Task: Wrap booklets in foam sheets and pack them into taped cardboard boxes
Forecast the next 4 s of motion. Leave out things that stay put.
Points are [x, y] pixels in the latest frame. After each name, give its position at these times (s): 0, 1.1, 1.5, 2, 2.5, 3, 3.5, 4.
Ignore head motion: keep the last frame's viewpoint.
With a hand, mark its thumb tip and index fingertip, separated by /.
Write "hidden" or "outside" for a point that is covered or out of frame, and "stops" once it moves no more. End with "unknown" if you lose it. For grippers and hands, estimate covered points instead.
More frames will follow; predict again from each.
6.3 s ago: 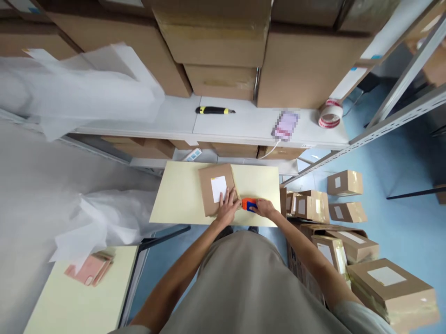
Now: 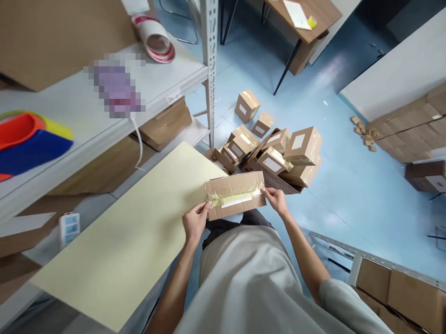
taped cardboard box with white label: [236, 194] [312, 180] [344, 192] [351, 165] [338, 149] [324, 146] [320, 150] [335, 153]
left hand: [209, 203]/[208, 204] [289, 200]/[281, 203] [321, 206]/[315, 207] [339, 182]/[336, 185] [327, 167]/[322, 167] [312, 162]/[306, 160] [314, 169]/[306, 168] [320, 181]/[313, 177]
right hand: [262, 188]/[259, 192] [319, 173]/[314, 177] [350, 180]/[344, 183] [354, 161]/[345, 159] [339, 142]/[334, 142] [329, 140]/[320, 141] [327, 145]/[320, 144] [338, 155]/[330, 153]

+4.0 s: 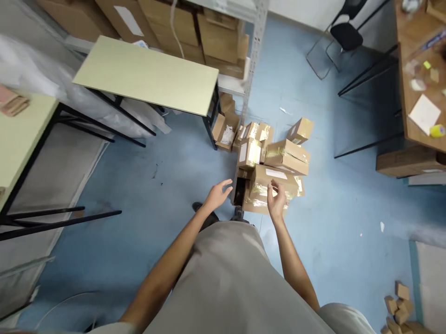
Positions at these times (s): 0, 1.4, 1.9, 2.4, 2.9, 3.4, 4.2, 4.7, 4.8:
stack of pink booklets: [10, 100] [10, 100] [10, 100] [8, 109] [9, 120] outside [10, 115] outside outside
left hand: [230, 187]/[233, 180] outside outside unknown
right hand: [270, 184]/[270, 181] outside outside outside outside outside outside outside outside

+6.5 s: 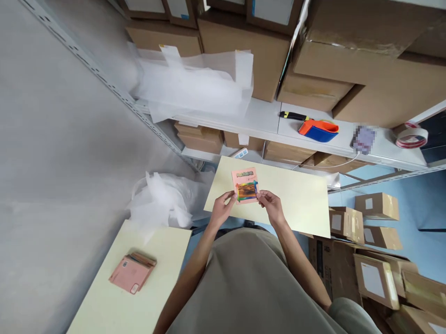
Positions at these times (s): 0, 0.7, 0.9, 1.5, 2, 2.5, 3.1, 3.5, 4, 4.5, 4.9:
pink booklet with colorful cover picture: [245, 186] [277, 183] [280, 183] [279, 185] [274, 182] [271, 180] [282, 179] [282, 179] [284, 180] [280, 181] [281, 185]
left hand: [236, 195]/[237, 195] [274, 189]/[271, 192] [281, 194]/[282, 192] [267, 185]/[262, 182] [268, 186]/[267, 186] [271, 192]/[273, 185] [261, 183]/[253, 162] [262, 184]/[257, 161] [264, 185]/[263, 165] [273, 184]/[267, 185] [270, 183]/[268, 183]
right hand: [257, 194]/[257, 195] [283, 186]/[280, 183] [279, 187]/[278, 182] [290, 186]/[284, 181] [285, 183]/[281, 177] [279, 182]/[271, 184] [293, 180]/[286, 180] [295, 180]/[287, 179] [296, 181]/[288, 180] [293, 184]/[284, 181] [292, 185]/[289, 185]

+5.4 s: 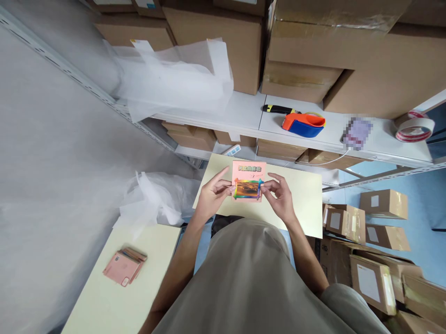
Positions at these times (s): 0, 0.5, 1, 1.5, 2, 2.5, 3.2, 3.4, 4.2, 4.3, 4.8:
pink booklet with colorful cover picture: [248, 181] [251, 185] [245, 188] [254, 181] [232, 183] [208, 188] [223, 178] [219, 174] stops
left hand: [236, 187]/[235, 174] [238, 186]/[239, 188] [229, 179]/[234, 186] [254, 194]/[258, 192] [223, 179]/[223, 177] [206, 181]/[210, 183] unknown
right hand: [262, 187]/[263, 178] [262, 189]/[262, 188] [267, 183]/[258, 193] [245, 185]/[247, 183] [242, 181]/[243, 183] [203, 192]/[203, 194] [218, 176]/[220, 177] [215, 173]/[217, 172] [192, 113]/[195, 109] [193, 112]/[196, 110] [192, 109]/[194, 99]

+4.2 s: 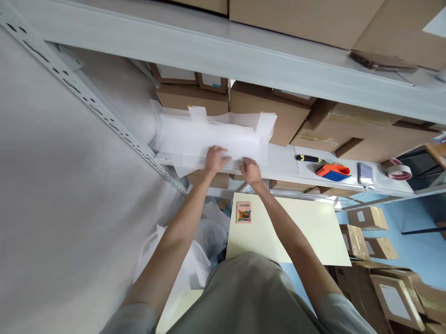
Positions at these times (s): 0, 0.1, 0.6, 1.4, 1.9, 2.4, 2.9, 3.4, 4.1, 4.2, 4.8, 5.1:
pink booklet with colorful cover picture: [243, 212] [243, 212] [243, 212] [243, 212] [243, 212] [243, 212] [243, 212] [243, 212] [245, 211] [245, 211] [258, 210] [291, 220]
white foam sheet: [213, 144] [213, 142] [219, 147] [259, 180] [284, 208] [286, 224] [286, 229] [288, 230] stops
left hand: [232, 156]/[229, 152] [230, 154]/[229, 153] [230, 147]/[233, 149] [263, 199]/[277, 190] [272, 225]/[282, 212] [272, 241]/[275, 229] [278, 244]/[271, 229] [270, 237]/[265, 225] [240, 219]/[238, 216] [240, 217]/[239, 217] [255, 215]/[254, 218] [289, 224]/[287, 228]
right hand: [241, 163]/[241, 158] [242, 162]/[241, 159] [248, 161]/[249, 153] [307, 215]/[309, 192] [326, 232]/[320, 215] [323, 239]/[316, 227] [310, 244]/[311, 233] [305, 240]/[308, 232] [247, 232]/[247, 222] [247, 232]/[247, 222] [268, 218]/[264, 216] [302, 227]/[299, 228]

